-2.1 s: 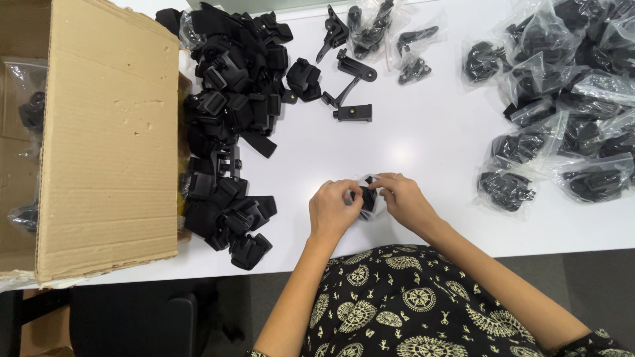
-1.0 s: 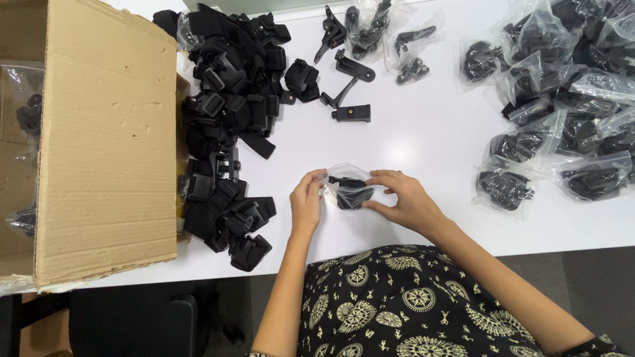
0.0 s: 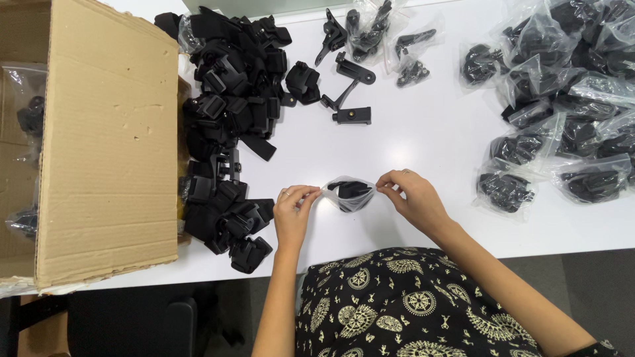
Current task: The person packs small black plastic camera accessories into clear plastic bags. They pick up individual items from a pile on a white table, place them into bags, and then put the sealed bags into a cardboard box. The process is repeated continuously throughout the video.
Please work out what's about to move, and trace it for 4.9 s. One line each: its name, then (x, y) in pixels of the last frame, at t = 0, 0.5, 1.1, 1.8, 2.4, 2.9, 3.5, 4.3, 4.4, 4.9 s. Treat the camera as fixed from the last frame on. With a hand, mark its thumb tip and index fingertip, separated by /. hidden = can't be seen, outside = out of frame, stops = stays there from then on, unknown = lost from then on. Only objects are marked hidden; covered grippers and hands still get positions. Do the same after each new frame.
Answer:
left hand: (318, 193)/(317, 190) (319, 191)/(317, 192) (328, 193)/(326, 188) (330, 194)/(329, 193) (331, 196)/(329, 194) (335, 197)/(332, 195) (338, 199)/(333, 198) (345, 204)/(341, 201) stops
right hand: (379, 190)/(380, 185) (384, 186)/(385, 181) (379, 187)/(378, 183) (381, 186)/(380, 184) (376, 191)/(377, 189) (374, 194)/(376, 187) (371, 193)/(376, 190) (370, 194)/(372, 191) (371, 195)/(371, 192) (369, 200)/(369, 196)

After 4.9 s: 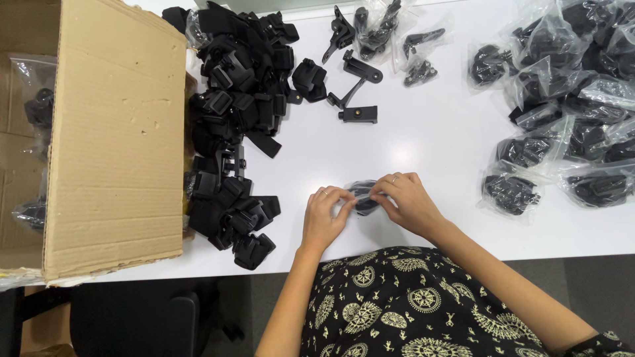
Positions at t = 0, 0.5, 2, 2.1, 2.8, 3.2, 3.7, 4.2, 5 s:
clear zip bag with black strap mount: (363, 197) (363, 198) (364, 207) (364, 209) (250, 188) outside outside (41, 74) (30, 86)
left hand: (355, 202)/(349, 200) (358, 202)/(355, 200) (362, 209)/(341, 217) (361, 210)/(338, 219) (309, 217)/(242, 152) (78, 168)/outside outside (134, 86)/(104, 55) (81, 72)/(41, 44)
right hand: (375, 199)/(375, 195) (372, 202)/(372, 197) (373, 206)/(395, 196) (371, 206)/(395, 198) (303, 143)/(307, 157) (167, 115)/(159, 120) (171, 105)/(164, 100) (184, 105)/(182, 98) (211, 107)/(208, 79)

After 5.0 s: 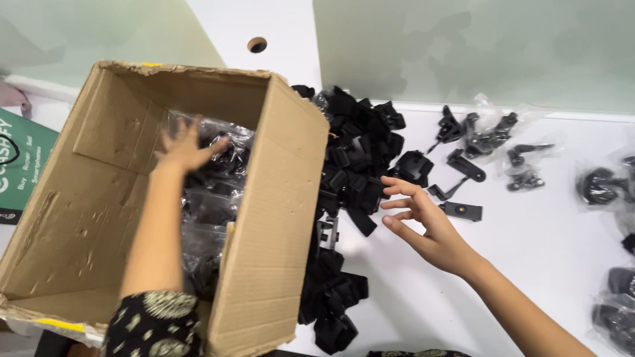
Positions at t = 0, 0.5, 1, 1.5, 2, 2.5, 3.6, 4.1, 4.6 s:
clear zip bag with black strap mount: (615, 322) (615, 322) (615, 322) (610, 316) (530, 283) (465, 282) (477, 288) stops
left hand: (229, 143)/(198, 113) (420, 269)/(389, 206) (499, 315)/(472, 260) (484, 320)/(459, 262) (473, 301)/(449, 279) (454, 296)/(430, 279) (494, 291)/(490, 290) (491, 295)/(489, 293) (492, 298)/(489, 293)
right hand: (387, 222)/(384, 192) (495, 269)/(491, 237) (600, 334)/(632, 307) (580, 344)/(633, 314) (505, 328)/(534, 285) (512, 291)/(512, 278) (507, 300)/(497, 295) (505, 304)/(497, 289) (508, 298)/(498, 287)

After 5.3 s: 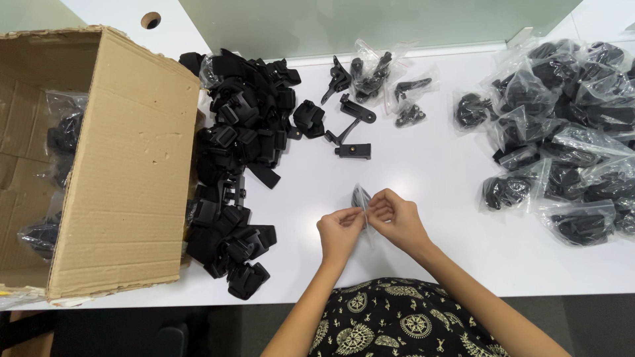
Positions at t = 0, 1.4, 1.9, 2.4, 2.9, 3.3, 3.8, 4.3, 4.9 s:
clear zip bag with black strap mount: (361, 208) (364, 211) (369, 213) (351, 220) (341, 228) (340, 228) (341, 210) (353, 212) (352, 215)
left hand: (363, 213)/(361, 210) (339, 211)/(343, 207) (320, 200)/(325, 194) (334, 206)/(353, 205) (331, 202)/(346, 209) (321, 204)/(339, 209) (313, 206)/(338, 202) (330, 197)/(325, 191) (332, 199)/(329, 201)
right hand: (368, 215)/(372, 207) (392, 210)/(380, 206) (383, 211)/(370, 197) (367, 215)/(358, 202) (370, 219)/(360, 212) (360, 228)/(352, 214) (354, 240)/(350, 219) (366, 222)/(364, 219) (372, 220)/(370, 209)

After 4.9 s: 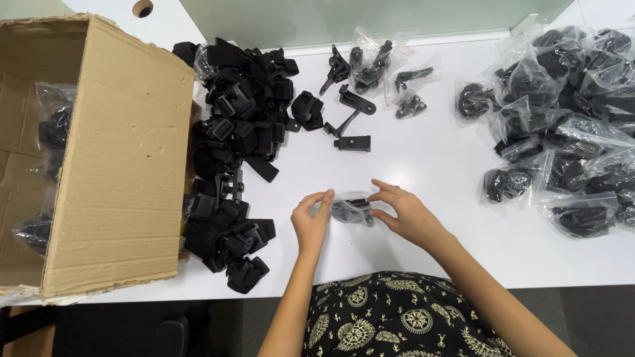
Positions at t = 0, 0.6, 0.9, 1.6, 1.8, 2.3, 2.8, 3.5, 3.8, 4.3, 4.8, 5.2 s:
left hand: (331, 192)/(328, 194) (333, 212)/(328, 207) (332, 209)/(329, 206) (331, 207)/(331, 206) (337, 211)/(334, 203) (333, 207)/(331, 206) (339, 207)/(335, 205) (344, 213)/(340, 209) (343, 211)/(341, 210) (351, 212)/(347, 210) stops
right hand: (372, 214)/(370, 203) (387, 200)/(385, 187) (390, 199)/(392, 194) (389, 199)/(392, 196) (389, 200)/(390, 197) (383, 200)/(385, 199) (381, 202)/(381, 198) (378, 204)/(380, 201) (374, 210)/(375, 204) (373, 211)/(375, 207) (369, 212)/(370, 208) (367, 214)/(368, 208)

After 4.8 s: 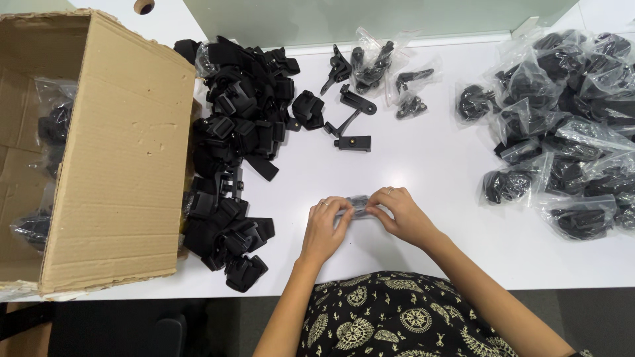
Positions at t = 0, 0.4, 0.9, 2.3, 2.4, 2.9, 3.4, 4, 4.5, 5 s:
clear zip bag with black strap mount: (358, 206) (358, 208) (361, 208) (344, 209) (337, 205) (166, 163) outside (35, 157) (81, 169) (49, 138)
left hand: (352, 212)/(348, 209) (351, 210)/(349, 210) (357, 214)/(353, 209) (334, 203)/(314, 205) (323, 199)/(299, 191) (167, 191)/(162, 155) outside (14, 169)/outside (79, 183)/(50, 188) (33, 158)/(24, 155)
right hand: (368, 213)/(370, 209) (367, 214)/(368, 208) (367, 214)/(368, 209) (347, 202)/(364, 198) (336, 198)/(349, 193) (168, 164)/(181, 155) outside (78, 153)/(71, 145) stops

